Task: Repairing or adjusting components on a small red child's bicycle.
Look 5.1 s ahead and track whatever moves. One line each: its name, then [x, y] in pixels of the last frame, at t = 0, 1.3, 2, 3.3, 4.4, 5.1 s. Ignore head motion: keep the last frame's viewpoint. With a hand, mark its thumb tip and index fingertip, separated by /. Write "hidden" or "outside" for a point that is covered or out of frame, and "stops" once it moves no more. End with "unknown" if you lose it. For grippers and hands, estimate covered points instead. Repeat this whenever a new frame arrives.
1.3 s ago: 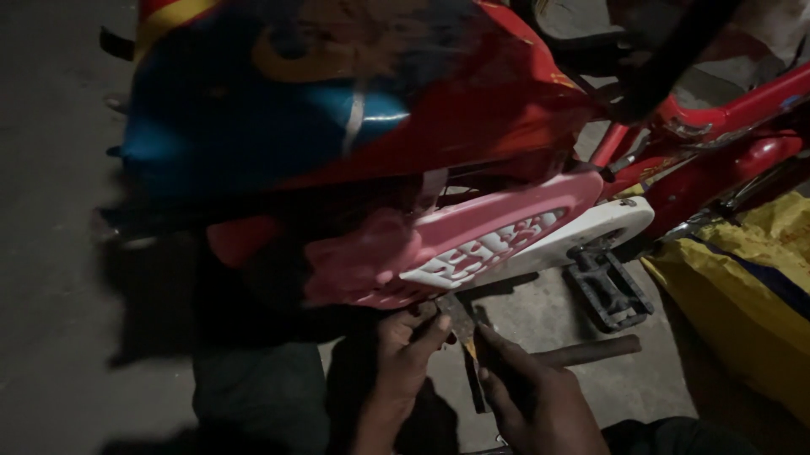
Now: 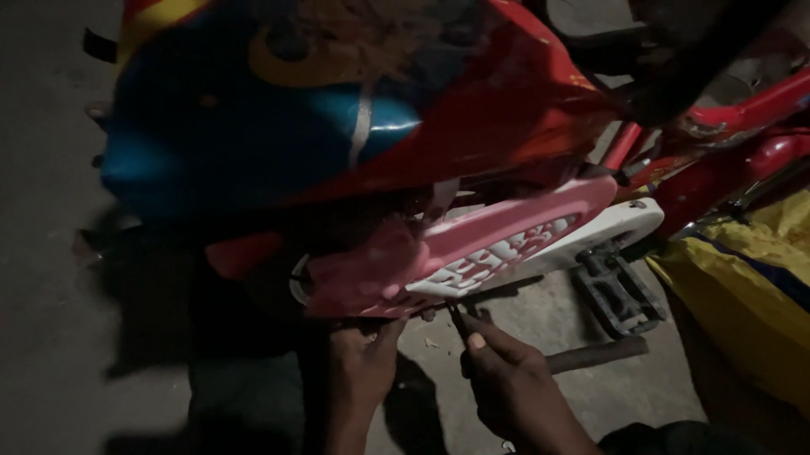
wrench with yellow-orange handle: [464, 329] [455, 313] [483, 389] [480, 386] [484, 396] [486, 398]
left hand: [405, 312]/[391, 289] [402, 310]/[393, 294] [400, 311]/[383, 289] [401, 312]/[388, 296] [397, 308]/[382, 285] [442, 331]/[451, 338]
right hand: [469, 337]/[457, 324] [456, 314]/[456, 327] [456, 308]/[447, 327] [455, 298]/[449, 317] [447, 298]/[443, 300] [460, 332]/[462, 337]

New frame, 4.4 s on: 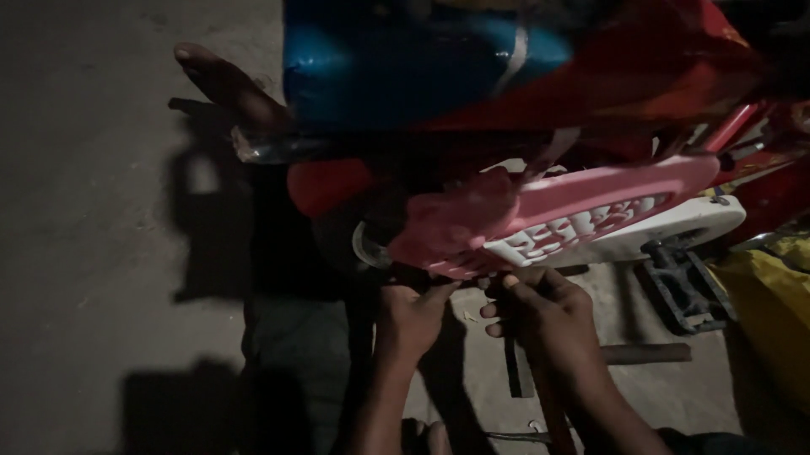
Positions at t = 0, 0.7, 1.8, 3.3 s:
wrench with yellow-orange handle: [540, 377] [537, 381] [529, 315] [525, 315]
left hand: [459, 280]/[445, 256] [497, 311]/[503, 319] [509, 292]/[512, 316] [465, 278]/[448, 255]
right hand: [514, 277]/[507, 279] [520, 313]/[520, 319] [530, 351]/[537, 297] [540, 320]/[524, 317]

